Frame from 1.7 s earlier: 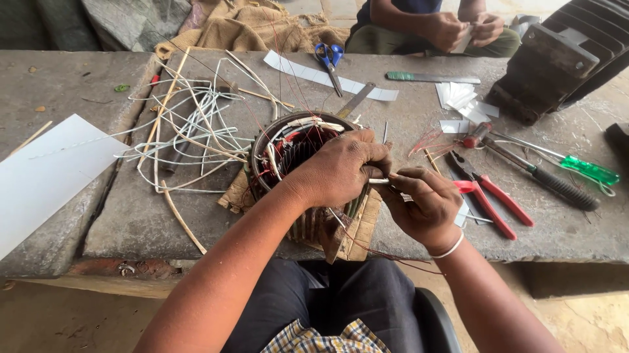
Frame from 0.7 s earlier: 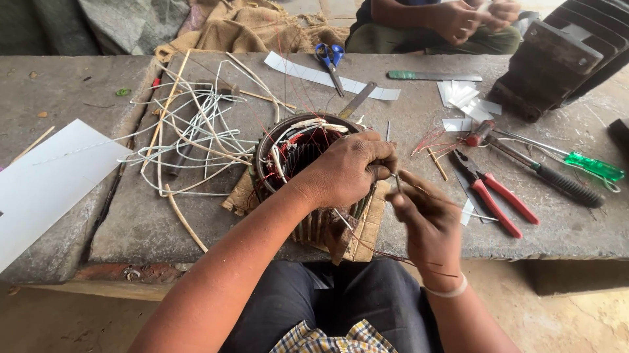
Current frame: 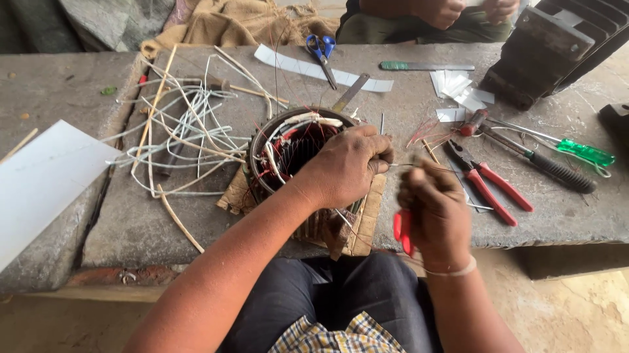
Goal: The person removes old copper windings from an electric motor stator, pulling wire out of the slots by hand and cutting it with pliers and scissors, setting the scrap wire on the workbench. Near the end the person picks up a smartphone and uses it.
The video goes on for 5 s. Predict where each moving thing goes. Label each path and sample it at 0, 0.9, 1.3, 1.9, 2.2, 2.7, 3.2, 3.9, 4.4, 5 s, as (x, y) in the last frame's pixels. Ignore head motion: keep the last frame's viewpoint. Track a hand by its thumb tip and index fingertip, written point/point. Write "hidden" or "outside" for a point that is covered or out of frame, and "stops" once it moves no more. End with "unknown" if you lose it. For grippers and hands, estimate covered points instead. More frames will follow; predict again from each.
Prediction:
red-handled scissors: (406, 214) (405, 231) (426, 226) (479, 176) (478, 170) (447, 203) (443, 222) (463, 244) (390, 229) (454, 223)
thin copper lead wire: (413, 166) (423, 183) (423, 183) (400, 185) (397, 178) (427, 160) (430, 168) (430, 173) (423, 179) (424, 162)
left hand: (388, 166)/(384, 163) (393, 171)/(388, 164) (391, 168)/(387, 163) (394, 171)/(393, 168) (392, 169)/(393, 169) (394, 167)/(396, 160) (396, 167)/(394, 164) (395, 174)/(387, 168) (395, 174)/(392, 166) (392, 164)/(392, 161)
right hand: (421, 178)/(418, 161) (419, 176)/(422, 183) (427, 187)/(434, 188) (400, 201)/(412, 189) (398, 199)/(411, 190) (422, 207)/(419, 180) (437, 184)/(436, 163) (445, 193)/(446, 175) (414, 169)/(410, 174) (466, 187)/(464, 183)

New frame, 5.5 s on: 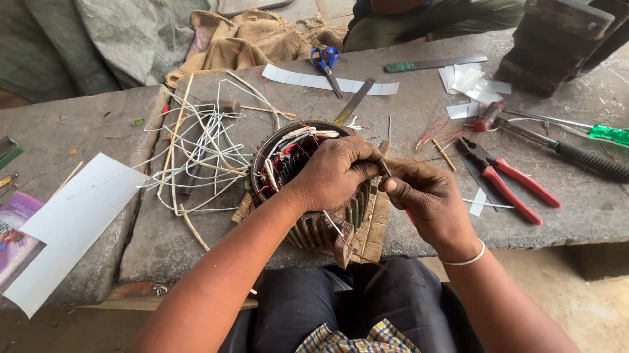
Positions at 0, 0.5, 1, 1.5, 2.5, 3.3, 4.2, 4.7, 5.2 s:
red-handled scissors: (401, 194) (420, 212) (496, 184) (463, 139) (420, 183) (452, 246) (416, 194) (423, 218) (494, 173)
thin copper lead wire: (408, 162) (405, 164) (412, 200) (392, 186) (382, 163) (418, 189) (391, 185) (386, 196) (388, 173)
left hand: (379, 170)/(381, 161) (379, 175)/(379, 168) (378, 185)/(375, 178) (383, 180)/(384, 174) (379, 173)/(386, 164) (382, 180)/(375, 174) (385, 185)/(380, 178) (390, 187)/(386, 180) (380, 175)/(390, 171)
right hand: (391, 188)/(383, 164) (420, 178)/(418, 160) (462, 155)/(462, 138) (400, 187)/(396, 175) (399, 190)/(384, 164) (425, 208)/(425, 192) (380, 197)/(400, 189) (394, 211)/(410, 212) (423, 196)/(414, 174)

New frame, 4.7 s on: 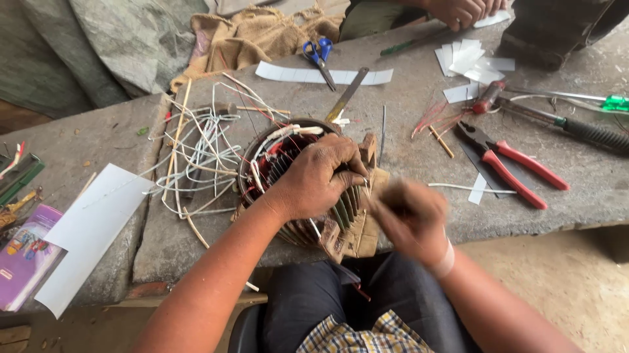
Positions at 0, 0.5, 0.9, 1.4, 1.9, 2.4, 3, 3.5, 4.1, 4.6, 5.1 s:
red-handled scissors: (398, 208) (460, 159) (442, 150) (481, 181) (451, 211) (450, 198) (325, 259) (233, 305) (205, 295) (466, 269) (435, 202)
long cream insulation sleeve: (204, 242) (204, 242) (204, 242) (204, 242) (204, 242) (204, 242) (182, 255) (147, 252) (120, 255) (143, 271) (143, 271)
short cream sleeve piece: hidden hidden hidden hidden hidden hidden hidden hidden (156, 291) (195, 305) (195, 306)
thin copper lead wire: (371, 186) (372, 163) (367, 163) (402, 164) (389, 159) stops
left hand: (363, 179)/(358, 172) (354, 167)/(364, 162) (359, 173)/(366, 164) (347, 169)/(350, 165) (191, 220)/(191, 214) (190, 299)/(192, 293) (219, 282)/(227, 274) (170, 290)/(172, 284) (143, 291)/(142, 283) (191, 306)/(203, 301) (198, 313)/(207, 299)
right hand: (367, 203)/(384, 203) (390, 186)/(380, 165) (378, 182)/(359, 169) (449, 189)/(436, 156) (433, 170)/(428, 156) (469, 215)/(474, 199) (366, 303)/(363, 291) (237, 327)/(243, 318) (208, 320)/(209, 315) (473, 301)/(469, 269) (302, 282)/(296, 250)

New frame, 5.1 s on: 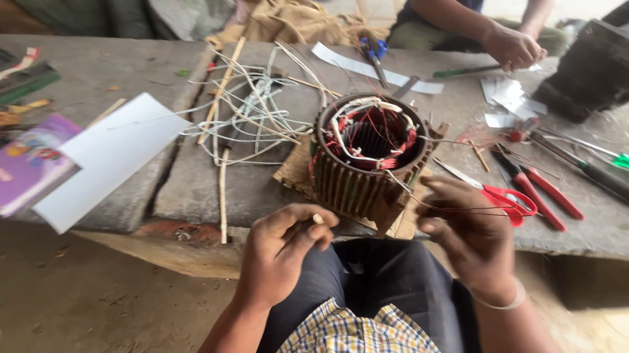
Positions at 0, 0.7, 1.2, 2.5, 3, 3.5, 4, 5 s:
short cream sleeve piece: (317, 219) (296, 74) (286, 61) (368, 111) (388, 125) (392, 129) (393, 138) (394, 149)
thin reddish copper lead wire: hidden (350, 90) (329, 96) (357, 89) (382, 77) (384, 80) (385, 82) (413, 92)
left hand: (322, 225)/(329, 215) (309, 90)/(313, 72) (299, 75)/(302, 61) (376, 125)/(379, 114) (393, 138)/(393, 128) (403, 145)/(400, 136) (411, 152)/(391, 144) (401, 163)/(397, 156)
right hand: (432, 216)/(436, 184) (368, 121)/(356, 112) (351, 132)/(345, 119) (386, 164)/(382, 140) (391, 168)/(391, 158) (396, 176)/(395, 159) (399, 181)/(399, 165) (409, 106)/(407, 109)

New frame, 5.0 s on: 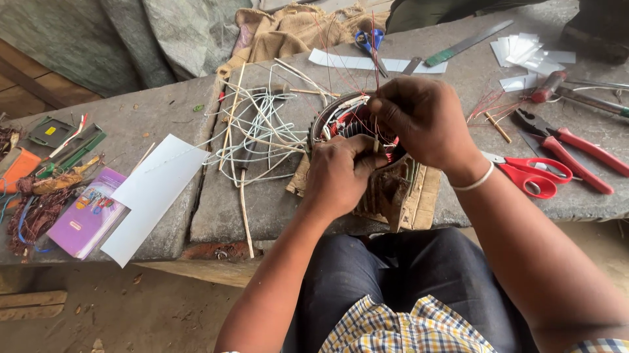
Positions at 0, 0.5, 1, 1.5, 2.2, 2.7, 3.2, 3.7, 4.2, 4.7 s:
short cream sleeve piece: (375, 145) (371, 142) (415, 133) (411, 138) hidden hidden hidden hidden hidden hidden
thin copper lead wire: (470, 125) (470, 125) (433, 136) (425, 135) (429, 136) (428, 137) (445, 136) (431, 134) (441, 143) (431, 145)
thin reddish copper lead wire: (376, 88) (374, 103) (461, 103) (435, 126) (441, 125) (441, 137) (440, 149) (440, 148) (440, 147) hidden
left hand: (384, 157)/(380, 151) (375, 142)/(380, 131) (404, 145)/(414, 136) (412, 142)/(421, 127) (414, 142)/(413, 139) (416, 142)/(415, 140) stops
right hand: (370, 105)/(372, 107) (428, 147)/(422, 147) (450, 147)/(439, 139) (429, 147)/(423, 150) (421, 139)/(423, 152) (437, 146)/(426, 140) (455, 146)/(458, 173) (439, 141)/(425, 138) (446, 165)/(442, 164) (438, 151)/(432, 148)

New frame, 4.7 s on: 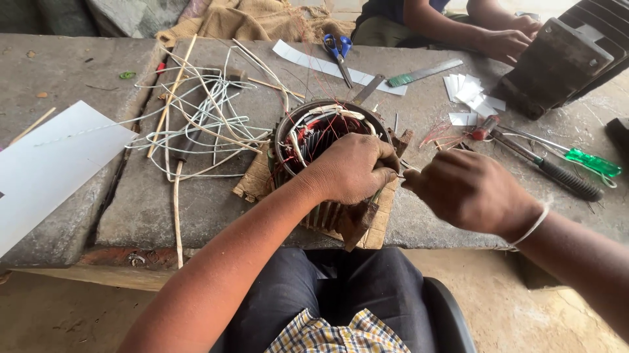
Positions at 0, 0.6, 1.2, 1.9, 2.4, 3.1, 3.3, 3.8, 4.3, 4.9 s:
red-handled pliers: (498, 181) (498, 181) (498, 181) (513, 177) (545, 187) (474, 211) (471, 206) (489, 228) (476, 210) (487, 212)
thin copper lead wire: (403, 176) (399, 177) (427, 176) (441, 174) (436, 177) (416, 185) (412, 183) (413, 189) (409, 186) (407, 186)
right hand: (410, 185)/(405, 180) (415, 189)/(409, 178) (511, 203)/(513, 169) (522, 202)/(513, 164) (530, 207)/(525, 210) (473, 243)/(471, 199) (470, 234)/(470, 195) (485, 267)/(481, 236) (469, 247)/(501, 210) (483, 232)/(491, 201)

